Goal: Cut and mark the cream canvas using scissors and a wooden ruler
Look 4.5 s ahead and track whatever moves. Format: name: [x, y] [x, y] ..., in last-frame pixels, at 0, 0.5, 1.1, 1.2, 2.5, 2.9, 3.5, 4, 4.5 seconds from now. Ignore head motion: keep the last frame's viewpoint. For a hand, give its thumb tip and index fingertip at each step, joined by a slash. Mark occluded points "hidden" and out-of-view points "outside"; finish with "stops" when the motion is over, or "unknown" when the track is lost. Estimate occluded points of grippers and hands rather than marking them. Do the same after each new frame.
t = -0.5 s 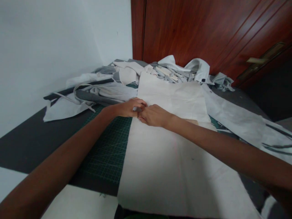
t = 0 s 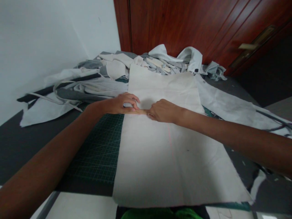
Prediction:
wooden ruler: [144, 112] [144, 112] [163, 112] [163, 111] [166, 110] [164, 111] [163, 112] [170, 111] [162, 112]
pink tailor's chalk: hidden [150, 116] hidden hidden [175, 113] [170, 113] [164, 113] [186, 113] [166, 112]
left hand: [136, 112]/[136, 111] [135, 112]/[135, 112] [128, 112]/[134, 106] [129, 111]/[134, 106] [161, 108]/[161, 109] [164, 109]/[160, 112] stops
right hand: [148, 113]/[152, 115] [151, 115]/[153, 116] [124, 112]/[126, 114] [124, 111]/[125, 114] [176, 115]/[179, 119] [166, 114]/[166, 116] [165, 113]/[165, 114] [187, 114]/[188, 117] [168, 114]/[167, 116]

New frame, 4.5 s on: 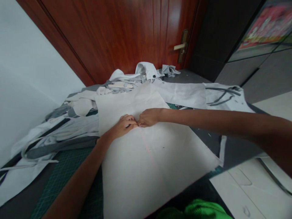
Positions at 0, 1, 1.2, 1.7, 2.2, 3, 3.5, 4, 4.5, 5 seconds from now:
wooden ruler: [137, 126] [142, 122] [141, 122] [143, 121] [155, 114] [156, 115] [155, 116] [158, 115] [158, 114] [125, 109]
pink tailor's chalk: [139, 125] hidden hidden [163, 107] [181, 104] hidden hidden hidden [175, 108] [157, 92]
left hand: [136, 124]/[138, 127] [135, 124]/[140, 124] [135, 124]/[140, 124] [139, 125]/[142, 120] [153, 117]/[155, 114] [158, 116]/[159, 115] [158, 116]/[156, 119] [158, 116]/[160, 114] [157, 116]/[160, 113] [132, 109]/[138, 105]
right hand: [140, 126]/[143, 127] [161, 116]/[163, 116] [160, 116]/[163, 117] [163, 108]/[168, 112] [181, 105]/[184, 110] [162, 114]/[161, 116] [159, 115]/[159, 116] [166, 113]/[168, 114] [177, 109]/[177, 110] [168, 101]/[171, 109]

